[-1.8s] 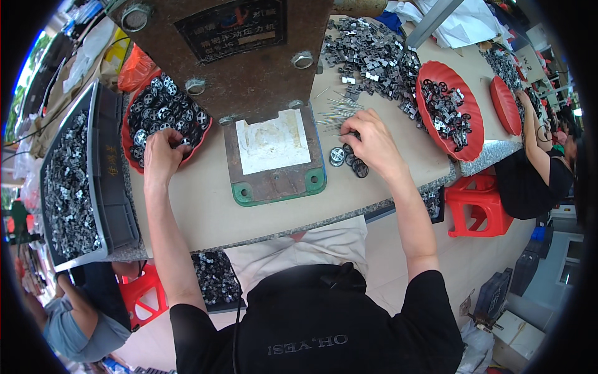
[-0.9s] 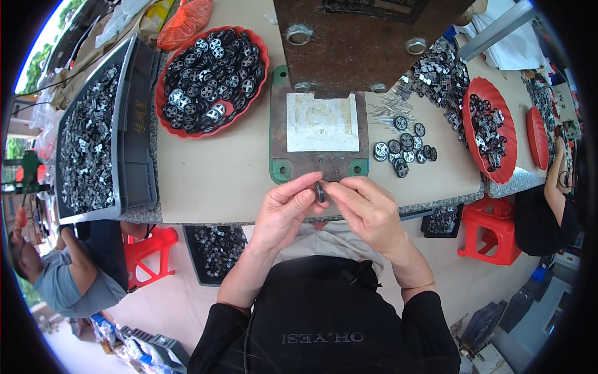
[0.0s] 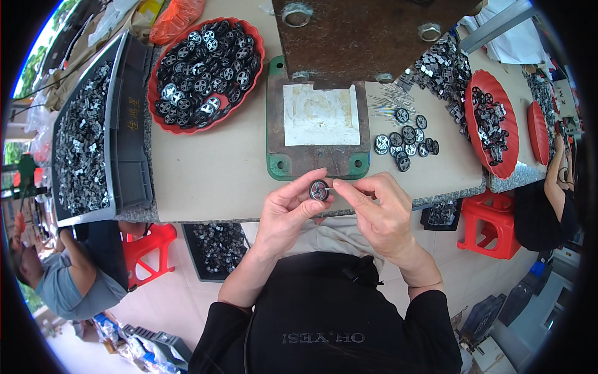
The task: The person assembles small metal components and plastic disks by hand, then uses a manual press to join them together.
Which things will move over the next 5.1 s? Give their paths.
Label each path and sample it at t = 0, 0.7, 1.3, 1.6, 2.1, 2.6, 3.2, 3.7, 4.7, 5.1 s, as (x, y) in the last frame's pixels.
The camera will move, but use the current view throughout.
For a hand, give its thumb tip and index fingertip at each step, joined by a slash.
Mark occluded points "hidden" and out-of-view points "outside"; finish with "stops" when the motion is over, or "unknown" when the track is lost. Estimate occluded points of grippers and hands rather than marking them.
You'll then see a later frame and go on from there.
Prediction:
thin metal axle pin: (330, 189) (333, 194) (331, 189) (335, 187) (332, 189) (346, 193) (342, 193) (340, 194) (336, 193) (345, 198)
small metal bracket: (405, 82) (405, 82) (405, 82) (414, 78) (420, 105) (364, 182) (360, 185) (355, 186) (350, 185) (342, 193)
left hand: (320, 203)/(320, 168) (327, 201)/(337, 176) (326, 198)/(325, 170) (323, 197)/(322, 174) (322, 195)/(325, 183) (331, 199)/(333, 190) (327, 199)/(329, 191) (328, 199)/(329, 192) (331, 203)/(330, 186) (338, 203)/(338, 183)
right hand: (348, 207)/(343, 180) (348, 207)/(343, 194) (348, 193)/(342, 178) (405, 84)/(412, 75) (419, 116)/(416, 97) (365, 192)/(361, 161) (361, 195)/(360, 166) (358, 195)/(358, 171) (348, 198)/(348, 169) (341, 207)/(345, 173)

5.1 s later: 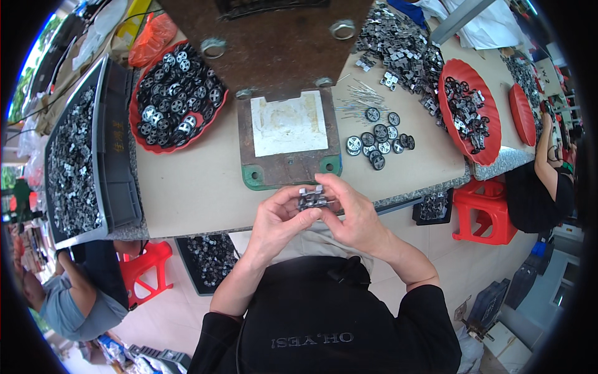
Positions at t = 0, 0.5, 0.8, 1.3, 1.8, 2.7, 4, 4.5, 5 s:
black plastic wheel: (353, 144) (353, 144) (352, 157) (351, 160) (336, 202) (336, 202) (339, 194) (342, 198) (333, 193)
left hand: (313, 207)/(312, 188) (309, 206)/(308, 195) (309, 206)/(309, 193) (310, 203)/(310, 193) (313, 205)/(314, 190) (316, 208)/(311, 193) (314, 213)/(308, 179) (319, 220)/(314, 187) (322, 213)/(317, 188)
right hand: (317, 211)/(315, 177) (359, 148)/(358, 131) (358, 164)/(364, 156) (357, 159)/(359, 156) (337, 209)/(340, 200) (334, 218)/(328, 192) (333, 209)/(330, 182) (341, 208)/(332, 189) (330, 209)/(329, 180)

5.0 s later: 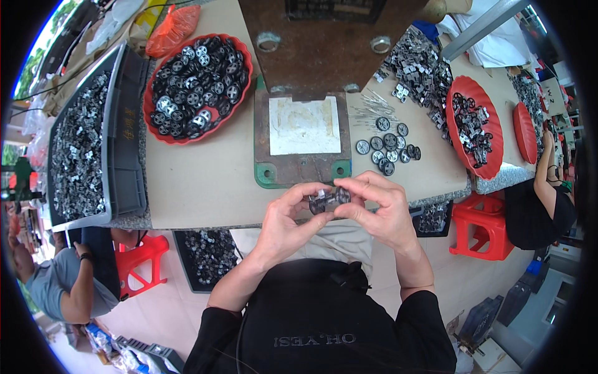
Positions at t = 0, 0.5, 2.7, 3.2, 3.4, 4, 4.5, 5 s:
black plastic wheel: (316, 206) (284, 125) (294, 117) (293, 118) (293, 118) (301, 163) (316, 172) (310, 169)
small metal bracket: (327, 199) (292, 124) (301, 114) (301, 115) (299, 114) (307, 172) (321, 179) (315, 177)
black plastic wheel: (342, 195) (303, 122) (311, 111) (309, 112) (306, 109) (313, 191) (324, 200) (322, 196)
left hand: (330, 214)/(327, 190) (302, 133)/(294, 121) (309, 120)/(300, 110) (308, 122)/(291, 99) (307, 121)/(293, 101) (307, 179)/(296, 144) unknown
right hand: (340, 211)/(340, 183) (339, 188)/(338, 161) unknown

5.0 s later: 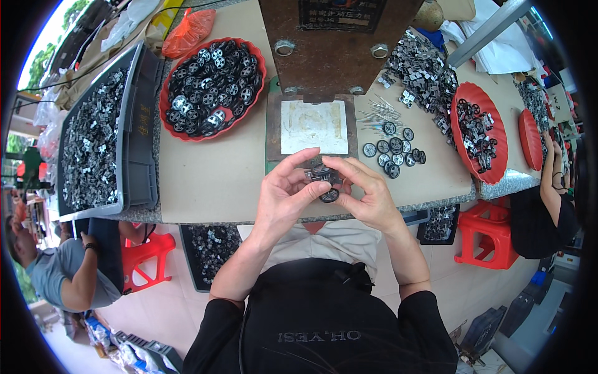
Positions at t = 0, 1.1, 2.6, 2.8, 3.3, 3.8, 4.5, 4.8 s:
black plastic wheel: (319, 168) (305, 169) hidden hidden hidden hidden hidden hidden
black plastic wheel: (329, 194) (335, 170) hidden hidden hidden hidden hidden hidden
black plastic wheel: hidden hidden (210, 103) (222, 126) (290, 175) (316, 179) (315, 182) (316, 184)
thin metal axle pin: hidden hidden hidden hidden (360, 122) (366, 120) (322, 184) (323, 185)
left hand: (326, 186)/(316, 149) (321, 176)/(312, 151) (212, 101)/(212, 95) (214, 128)/(217, 116) (283, 184)/(280, 170) (314, 192)/(312, 169) stops
right hand: (331, 197)/(326, 159) (333, 183)/(340, 152) (379, 117)/(376, 116) (381, 120)/(378, 119) (373, 117)/(373, 118) (380, 121)/(372, 116) (336, 195)/(327, 184) (342, 193)/(336, 180)

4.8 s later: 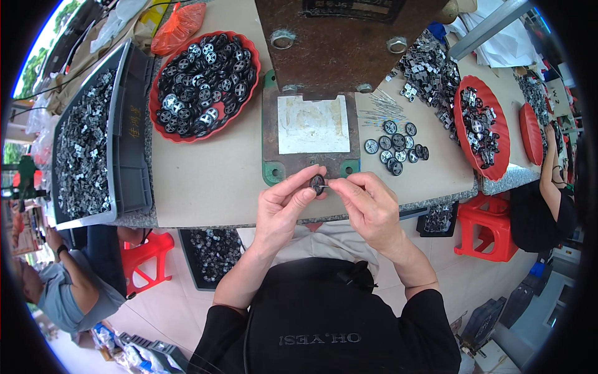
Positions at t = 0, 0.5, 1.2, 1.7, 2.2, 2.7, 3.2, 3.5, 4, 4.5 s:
black plastic wheel: (317, 184) (319, 186) (315, 184) (317, 198) (319, 193) (319, 191) (312, 191) (310, 189) (308, 194) (307, 196)
thin metal axle pin: (324, 186) (325, 185) (327, 185) (330, 196) (330, 197) (336, 194) (326, 195) stops
small metal bracket: (408, 92) (408, 92) (408, 92) (408, 92) (408, 92) (408, 92) (408, 89) (407, 90) (364, 189) (354, 191)
left hand: (310, 191)/(314, 165) (319, 193)/(319, 169) (313, 192)/(314, 170) (318, 205)/(319, 182) (317, 203)/(319, 181) (315, 196)/(320, 176) (314, 196)/(316, 178) stops
right hand: (345, 194)/(338, 181) (348, 196)/(340, 184) (345, 193)/(341, 181) (342, 200)/(345, 193) (346, 203)/(345, 196) (349, 200)/(350, 174) (406, 93)/(415, 85) (404, 97)/(414, 85) (370, 190)/(368, 175) (357, 195)/(355, 179)

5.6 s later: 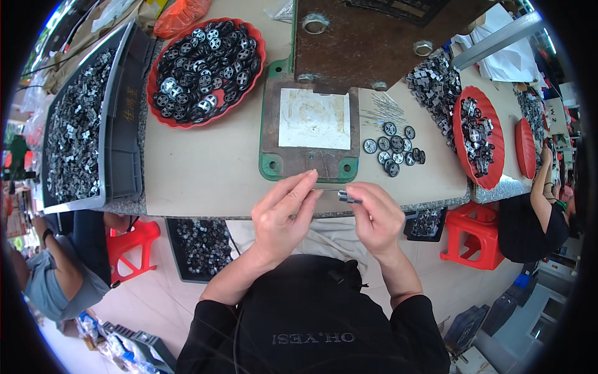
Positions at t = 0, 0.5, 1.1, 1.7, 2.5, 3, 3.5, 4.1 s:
black plastic wheel: (305, 190) (306, 190) (307, 192) (319, 197) (300, 195) (306, 198) (309, 199) (312, 199)
small metal bracket: (349, 196) (346, 194) (346, 196) (333, 197) (314, 192) (320, 195) (324, 196) (329, 196)
black plastic wheel: (370, 146) (370, 146) (370, 146) (370, 146) (370, 146) (363, 177) (355, 193) (350, 196)
left hand: (312, 192)/(316, 171) (311, 195)/(312, 167) (311, 199)/(313, 174) (321, 202)/(319, 178) (312, 196)/(313, 183) (320, 204)/(321, 190) (323, 203)/(327, 188) (328, 206)/(331, 191)
right hand: (353, 200)/(348, 191) (342, 201)/(343, 186) (348, 200)/(346, 189) (337, 198)/(335, 187) (369, 158)/(373, 138) (362, 176)/(360, 166) (350, 205)/(344, 173) (343, 215)/(341, 183)

